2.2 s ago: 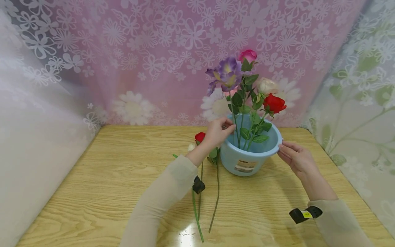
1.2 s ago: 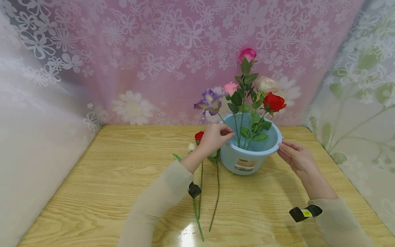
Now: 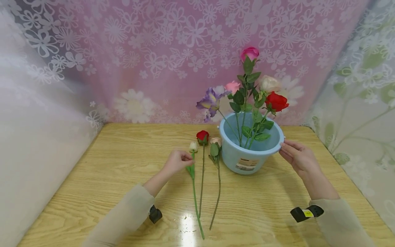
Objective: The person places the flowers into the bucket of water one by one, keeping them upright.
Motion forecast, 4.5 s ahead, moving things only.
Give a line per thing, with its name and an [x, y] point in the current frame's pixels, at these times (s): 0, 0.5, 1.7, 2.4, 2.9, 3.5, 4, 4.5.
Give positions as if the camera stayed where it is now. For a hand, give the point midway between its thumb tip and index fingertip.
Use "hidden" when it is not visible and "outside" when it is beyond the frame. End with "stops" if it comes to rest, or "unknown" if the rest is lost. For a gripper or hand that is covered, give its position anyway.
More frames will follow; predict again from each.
white tulip: [193, 169] [193, 169] [192, 167] [190, 168] [190, 167] [188, 156] [181, 139] [187, 128]
left hand: [198, 161] [196, 176] [198, 184] [194, 183] [192, 181] [190, 166] [187, 153] [193, 143]

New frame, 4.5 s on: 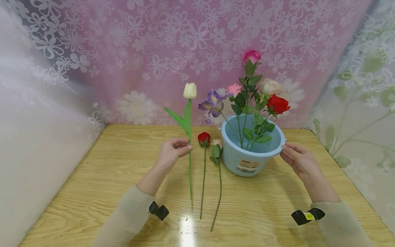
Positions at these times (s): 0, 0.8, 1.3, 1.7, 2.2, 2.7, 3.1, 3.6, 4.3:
white tulip: [189, 129] [222, 112] [240, 90] [257, 78] [251, 97] [253, 112] [256, 117] stops
left hand: [195, 144] [227, 127] [245, 107] [258, 99] [255, 114] [254, 128] [253, 133] [254, 135] [244, 133]

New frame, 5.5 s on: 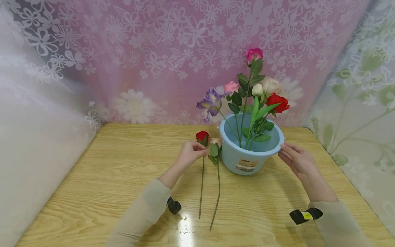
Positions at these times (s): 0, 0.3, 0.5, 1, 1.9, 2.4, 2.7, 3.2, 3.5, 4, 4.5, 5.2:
red rose with bare stem: [202, 137] [202, 137] [202, 137] [202, 137] [203, 137] [203, 132] [197, 124] [187, 112] [183, 108] [178, 92] [189, 79] [228, 43]
left hand: [212, 151] [209, 155] [207, 159] [208, 166] [209, 167] [208, 161] [205, 156] [198, 146] [195, 143] [192, 134] [201, 126] [235, 105]

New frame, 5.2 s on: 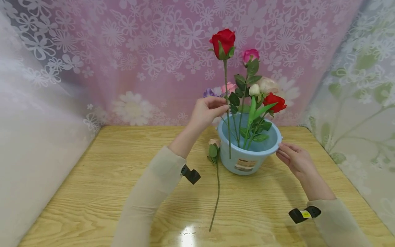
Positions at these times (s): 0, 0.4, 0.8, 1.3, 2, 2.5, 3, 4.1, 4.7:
red rose with bare stem: [223, 44] [240, 30] [237, 33] [242, 71] [251, 91] [252, 93] [250, 88] stops
left hand: [232, 105] [243, 97] [246, 99] [245, 122] [247, 135] [247, 136] [242, 132] [210, 158] [217, 163]

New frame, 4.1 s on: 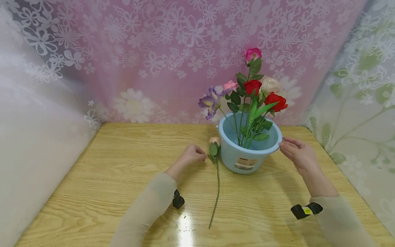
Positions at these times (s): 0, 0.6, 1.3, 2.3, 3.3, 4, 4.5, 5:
peach rose: [214, 147] [214, 147] [214, 147] [204, 131] [181, 100] [174, 47] [217, 77] [233, 95]
left hand: [211, 156] [218, 161] [222, 162] [211, 149] [197, 120] [209, 74] [232, 100] [240, 118]

